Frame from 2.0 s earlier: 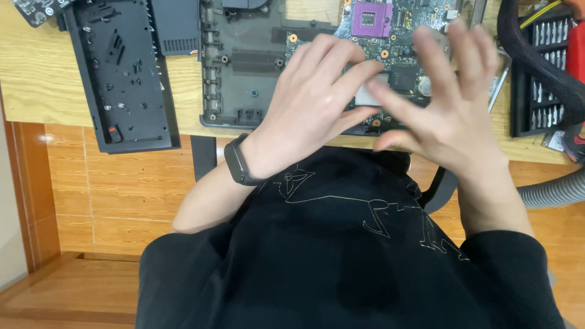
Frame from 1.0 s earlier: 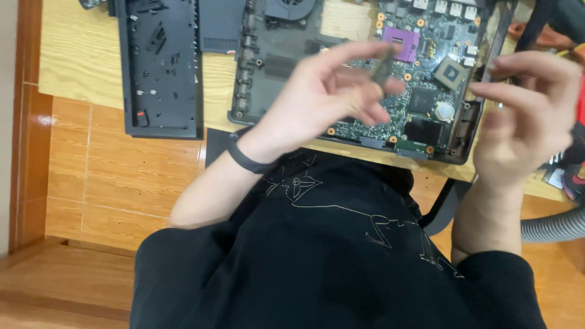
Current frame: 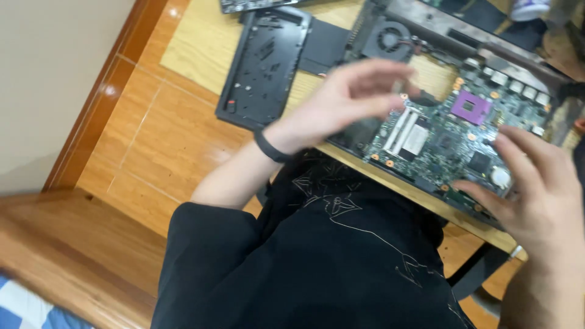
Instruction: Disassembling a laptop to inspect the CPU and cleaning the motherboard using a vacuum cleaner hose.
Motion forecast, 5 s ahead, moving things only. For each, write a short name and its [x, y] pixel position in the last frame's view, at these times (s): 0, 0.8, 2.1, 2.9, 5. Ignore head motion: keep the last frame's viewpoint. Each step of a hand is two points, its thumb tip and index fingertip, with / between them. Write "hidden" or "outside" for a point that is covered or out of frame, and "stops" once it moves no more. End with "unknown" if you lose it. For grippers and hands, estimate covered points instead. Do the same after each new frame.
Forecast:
green and gold desktop CPU: [402, 85] [211, 21] [211, 42] stops
dark green laptop CPU: [514, 142] [514, 142] [514, 142] [536, 143] [509, 102]
left hand: [395, 104]/[414, 72] [228, 28]/[207, 11] [246, 46]/[239, 10] [473, 162]/[500, 134] [464, 95]/[461, 80]
right hand: [460, 190]/[498, 139] [481, 187]/[516, 144] [532, 175]/[553, 159] [519, 158]/[543, 127] [515, 130]/[544, 106]

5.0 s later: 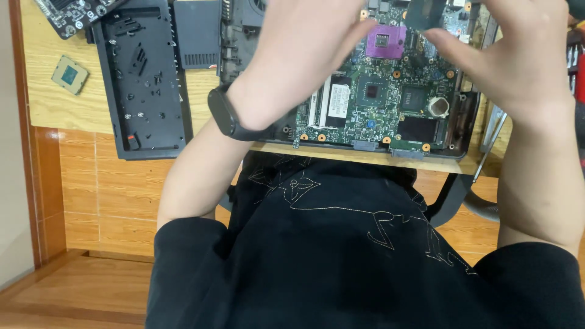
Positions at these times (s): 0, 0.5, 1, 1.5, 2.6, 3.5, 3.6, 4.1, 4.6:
dark green laptop CPU: [424, 13] [406, 50] [408, 34] [389, 27] [247, 19] [257, 52] [250, 60] stops
silver precision screwdriver: [492, 128] [492, 128] [492, 128] [492, 128] [492, 128] [537, 114] [557, 104] [562, 70] outside
left hand: [368, 24]/[357, 7] [386, 62]/[408, 17] [395, 61]/[404, 13] [406, 25]/[402, 9] [249, 44]/[229, 2] [273, 71]/[274, 25] [285, 66]/[283, 27] [356, 120]/[353, 69] [355, 114]/[353, 68]
right hand: [443, 43]/[463, 4] [417, 67]/[431, 26] [427, 74]/[434, 19] [411, 57]/outside [466, 51]/[480, 27] [499, 127]/[518, 129] [503, 106]/[519, 96] [561, 83]/[556, 48] outside/[403, 20]

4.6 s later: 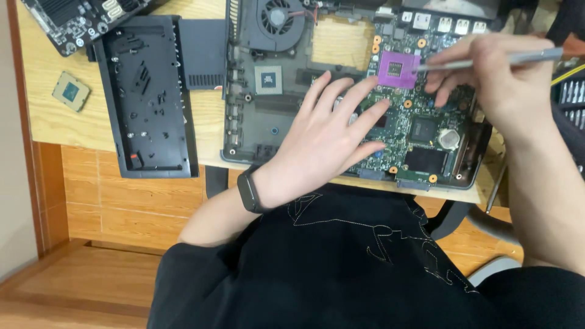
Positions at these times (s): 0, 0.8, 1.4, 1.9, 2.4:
silver precision screwdriver: [498, 60] [470, 75] [474, 71] stops
right hand: [482, 35]/[441, 53] [423, 74]/[422, 66] [430, 72]/[427, 64] stops

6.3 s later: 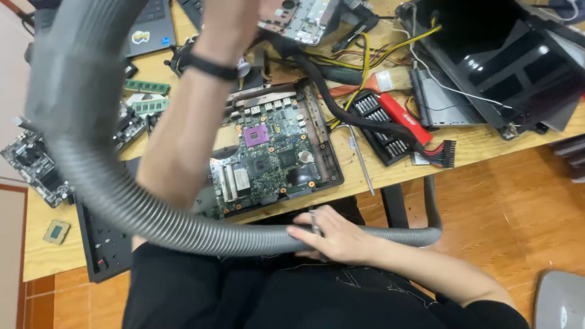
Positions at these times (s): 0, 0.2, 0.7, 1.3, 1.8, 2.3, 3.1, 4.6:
silver precision screwdriver: [316, 230] [292, 243] [353, 113] [292, 116] [287, 116] [286, 117] [287, 116] [289, 121]
grey vacuum cleaner hose with handle: [78, 114] [36, 202] [48, 284] [48, 277] [55, 269] [49, 261] [51, 262] [63, 258]
left hand: outside [169, 20]/[183, 17] [168, 122]/[184, 119] [201, 127]/[201, 134] [204, 125]/[202, 128] [197, 123]/[198, 126] [197, 123]/[199, 126] [203, 127]/[202, 128]
right hand: [299, 256]/[288, 232] [291, 277]/[265, 239] [336, 117]/[334, 114] [273, 126]/[272, 126] [268, 126]/[268, 126] [267, 126]/[266, 127] [269, 123]/[266, 126] [271, 127]/[268, 127]

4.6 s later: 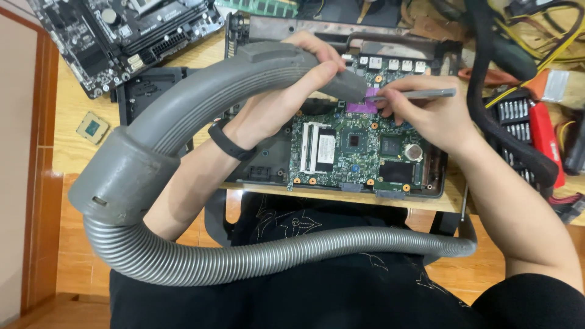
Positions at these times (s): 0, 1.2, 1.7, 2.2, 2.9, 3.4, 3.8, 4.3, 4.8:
grey vacuum cleaner hose with handle: [123, 178] [135, 168] stops

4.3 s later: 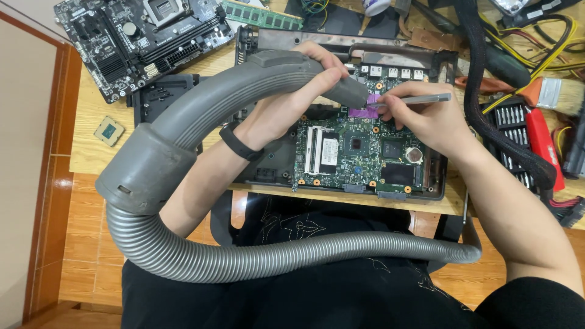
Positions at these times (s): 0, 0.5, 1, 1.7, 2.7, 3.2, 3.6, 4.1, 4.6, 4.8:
silver precision screwdriver: [413, 101] [414, 101] [414, 101] [414, 102] [451, 104] [486, 89] [464, 145] stops
grey vacuum cleaner hose with handle: [146, 168] [147, 168] [146, 168] [147, 168] [123, 182] [72, 259] [70, 278] [72, 297] [85, 285] [88, 286]
left hand: [336, 74]/[331, 73] [336, 74]/[332, 74] [336, 75]/[331, 74] [337, 75]/[332, 74] [323, 35]/[319, 35] [205, 24]/[223, 22] [174, 32]/[183, 35] [162, 63]/[176, 56] [168, 64]/[179, 37] [173, 67]/[186, 40]
right hand: [388, 100]/[382, 100] [387, 101]/[382, 100] [387, 101]/[381, 100] [387, 102]/[382, 102] [426, 93]/[419, 86] [485, 103]/[485, 93] [452, 145]/[466, 136] [369, 116]/[409, 61] [349, 102]/[396, 47] [351, 101]/[400, 50]

